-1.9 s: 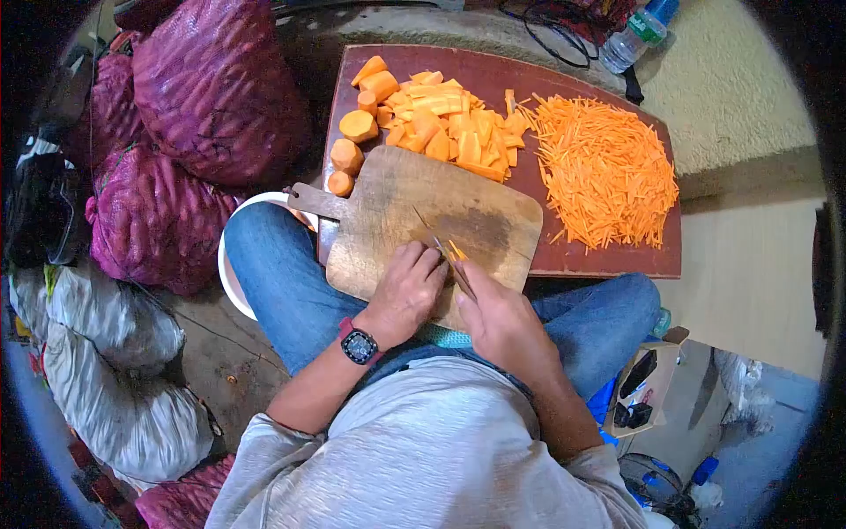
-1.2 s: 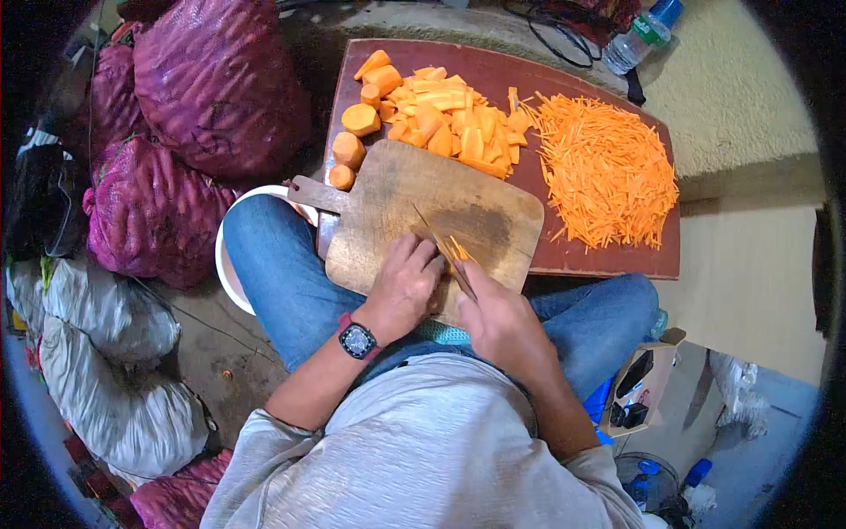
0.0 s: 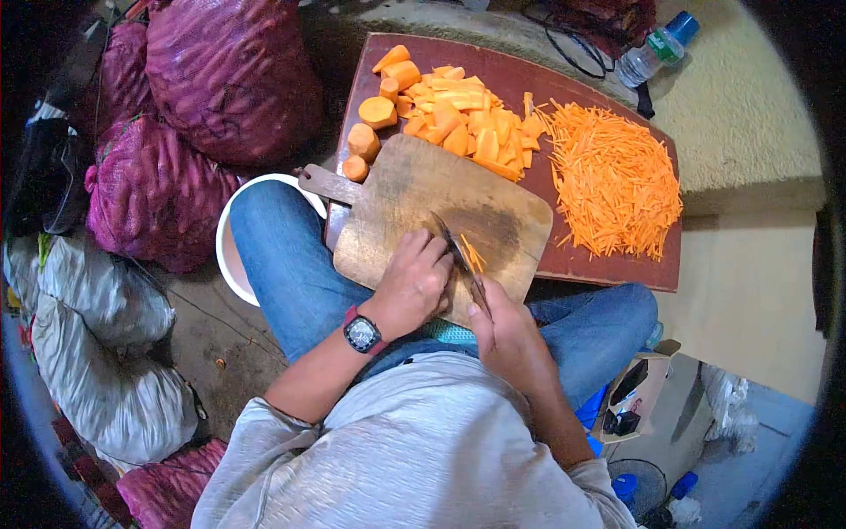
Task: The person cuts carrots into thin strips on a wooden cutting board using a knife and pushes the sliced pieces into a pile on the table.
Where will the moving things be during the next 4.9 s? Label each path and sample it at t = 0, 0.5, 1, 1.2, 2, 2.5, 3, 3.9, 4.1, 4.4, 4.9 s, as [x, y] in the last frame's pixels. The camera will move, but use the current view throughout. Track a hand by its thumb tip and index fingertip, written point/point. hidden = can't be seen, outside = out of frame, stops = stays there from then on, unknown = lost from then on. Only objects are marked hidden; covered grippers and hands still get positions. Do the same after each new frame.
kitchen knife with wooden handle: [464, 267] [471, 269] [619, 206] [590, 213] [563, 202] [560, 202] [532, 252] [525, 280] [502, 279] [495, 269] [479, 246]
carrot slice cut into strips: hidden hidden hidden hidden hidden [497, 124] [462, 209] [470, 242] stops
left hand: [442, 290]/[450, 260] [429, 236]/[431, 231] [443, 243]/[450, 223] [458, 235]/[463, 215] [494, 156]/[499, 119] [489, 136]/[507, 113] [450, 210]/[465, 175] [450, 266]/[468, 244] [455, 267]/[470, 248] stops
right hand: [476, 308]/[477, 279] [490, 308]/[488, 281] [615, 228]/[618, 216] [586, 229]/[594, 209] [561, 245]/[575, 216] [557, 242]/[570, 216] [536, 290]/[541, 255] [533, 319]/[529, 292] [509, 314]/[511, 276] [505, 314]/[507, 283] [490, 288]/[489, 260]

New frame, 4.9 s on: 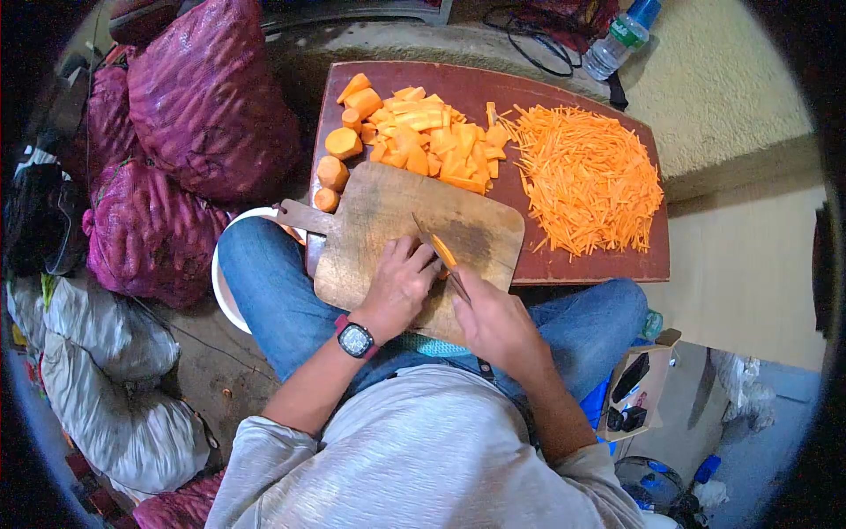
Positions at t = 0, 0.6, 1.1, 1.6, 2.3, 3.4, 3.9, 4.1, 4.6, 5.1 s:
kitchen knife with wooden handle: [446, 262] [451, 278] [435, 259] [449, 280] [443, 276] [441, 276] [431, 265] [434, 268] [442, 290] [586, 212]
left hand: [430, 280]/[439, 260] [425, 287]/[437, 264] [427, 288]/[435, 263] [424, 287]/[431, 263] [422, 292]/[432, 260] [421, 290]/[425, 273] [422, 283]/[425, 269] [420, 286]/[423, 273] [393, 250]/[393, 247] [408, 260]/[407, 259]
right hand: [460, 301]/[458, 275] [464, 316]/[462, 289] [453, 297]/[449, 271] [463, 321]/[463, 291] [455, 312]/[451, 284] [453, 311]/[451, 285] [444, 297]/[443, 272] [446, 306]/[445, 281] [454, 318]/[450, 296] [583, 235]/[588, 220]

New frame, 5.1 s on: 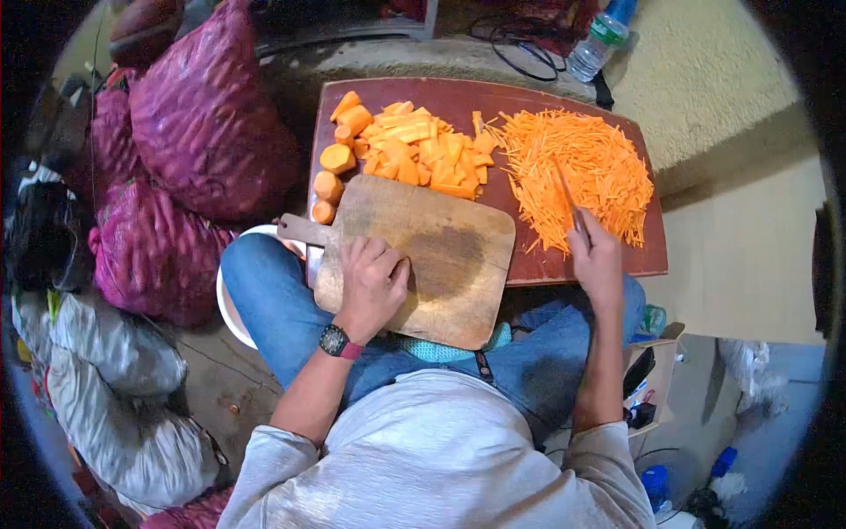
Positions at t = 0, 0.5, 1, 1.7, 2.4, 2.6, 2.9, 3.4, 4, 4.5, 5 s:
kitchen knife with wooden handle: [574, 209] [574, 223] [565, 224] [531, 213] [529, 212] [529, 212] [530, 211] [552, 238] [484, 285] [477, 288] [469, 276]
carrot slice cut into strips: hidden hidden hidden hidden [398, 128] [399, 127] [390, 113] [453, 254] [454, 261] [450, 255] [445, 257]
left hand: [403, 266]/[401, 265] [548, 196]/[550, 175] [554, 192]/[547, 163] [406, 140]/[402, 119] [403, 141]/[401, 124] [406, 138]/[407, 120] [407, 116]/[405, 104] [446, 256]/[446, 238] [452, 282]/[451, 257] [445, 298]/[458, 274] [440, 295]/[459, 269]
right hand: [573, 231]/[576, 216] [566, 247]/[565, 221] [562, 251]/[556, 228] [542, 246]/[543, 221] [539, 242]/[545, 217] [539, 242]/[545, 217] [538, 241]/[544, 216] [540, 254]/[546, 226] [487, 312]/[486, 273] [485, 341]/[490, 305] [480, 326]/[482, 297]

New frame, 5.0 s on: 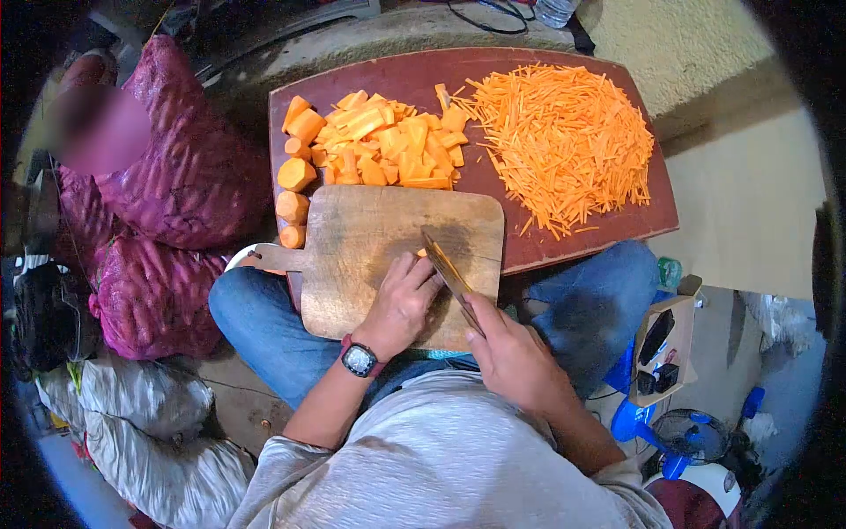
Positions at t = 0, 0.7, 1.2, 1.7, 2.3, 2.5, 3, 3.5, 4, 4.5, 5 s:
kitchen knife with wooden handle: [455, 282] [455, 279] [457, 292] [440, 273] [436, 279] [427, 265] [426, 261] [442, 285] [446, 288] [434, 279] [430, 278]
left hand: [429, 302]/[444, 272] [430, 302]/[444, 270] [429, 305]/[441, 272] [428, 299]/[438, 271] [425, 303]/[433, 277] [425, 302]/[433, 276] [425, 302]/[434, 276] [423, 302]/[431, 274] [423, 301]/[429, 275] stops
right hand: [473, 335]/[473, 301] [468, 329]/[464, 293] [466, 339]/[467, 301] [461, 322]/[460, 291] [450, 328]/[448, 284] [447, 310]/[443, 273] [438, 306]/[438, 265] [454, 326]/[449, 293] [459, 334]/[458, 298] [448, 321]/[445, 288] [447, 317]/[441, 283]

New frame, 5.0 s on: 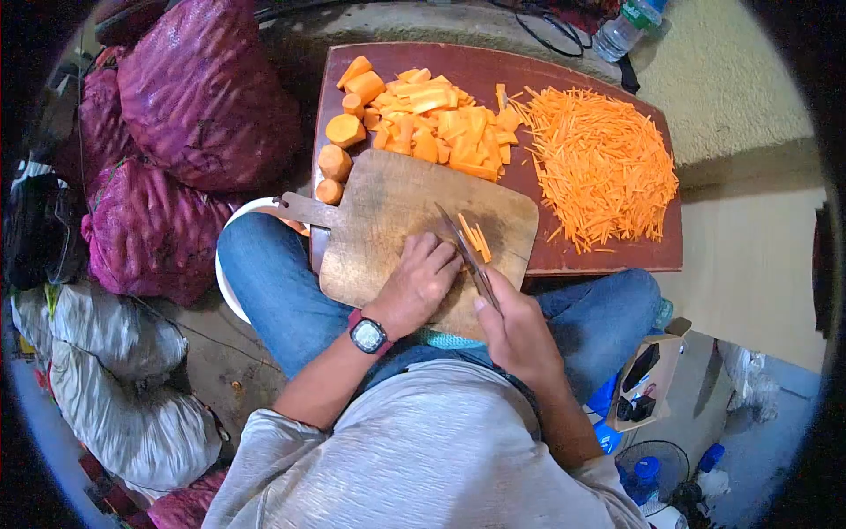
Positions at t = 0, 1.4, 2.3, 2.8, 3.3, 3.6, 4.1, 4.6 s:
kitchen knife with wooden handle: [471, 261] [470, 290] [596, 211] [563, 203] [556, 198] [567, 243] [501, 295] [481, 284]
carrot slice cut into strips: hidden hidden hidden hidden [422, 97] [473, 230] [453, 254] [458, 260]
left hand: [451, 280]/[458, 258] [421, 234]/[422, 232] [570, 177]/[569, 169] [527, 132]/[527, 121] [433, 118]/[431, 89] [450, 235]/[477, 218] [435, 282]/[452, 258] [441, 288]/[452, 264]
right hand: [481, 301]/[479, 267] [490, 325]/[486, 298] [576, 238]/[578, 207] [571, 241]/[575, 220] [559, 236]/[567, 206] [559, 266]/[567, 230] [511, 329]/[508, 299] [497, 332]/[496, 295]

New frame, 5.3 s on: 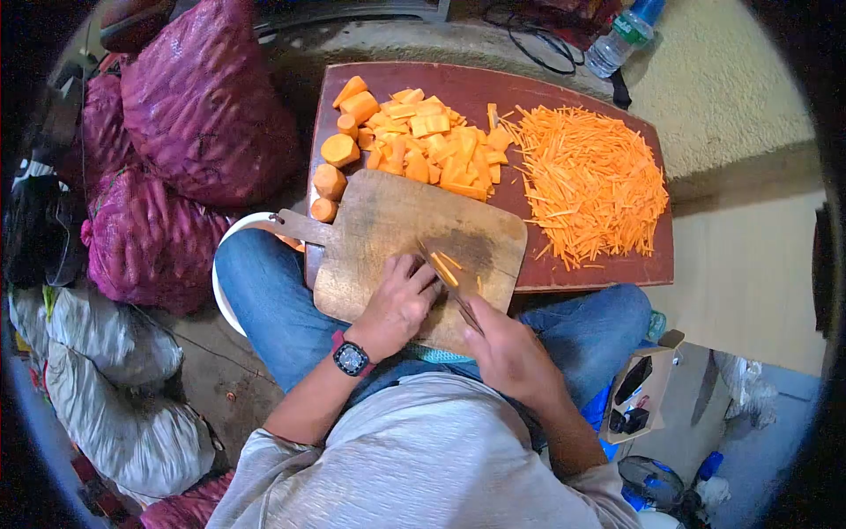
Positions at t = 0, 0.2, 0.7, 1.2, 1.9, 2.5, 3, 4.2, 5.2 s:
kitchen knife with wooden handle: [452, 288] [444, 278] [450, 295] [445, 294] [441, 291] [453, 284] [522, 259] [539, 224] [543, 258]
left hand: [431, 302]/[439, 279] [430, 302]/[437, 283] [423, 300]/[431, 278] [420, 303]/[431, 279] [421, 312]/[428, 278] [419, 303]/[419, 287] [402, 268]/[398, 270] [457, 147]/[455, 123] [432, 275]/[443, 261]
right hand: [468, 331]/[466, 299] [460, 320]/[459, 290] [465, 337]/[465, 308] [461, 335]/[458, 306] [459, 332]/[456, 305] [466, 324]/[461, 294] [536, 283]/[532, 265] [544, 264]/[551, 236] [541, 284]/[545, 254]

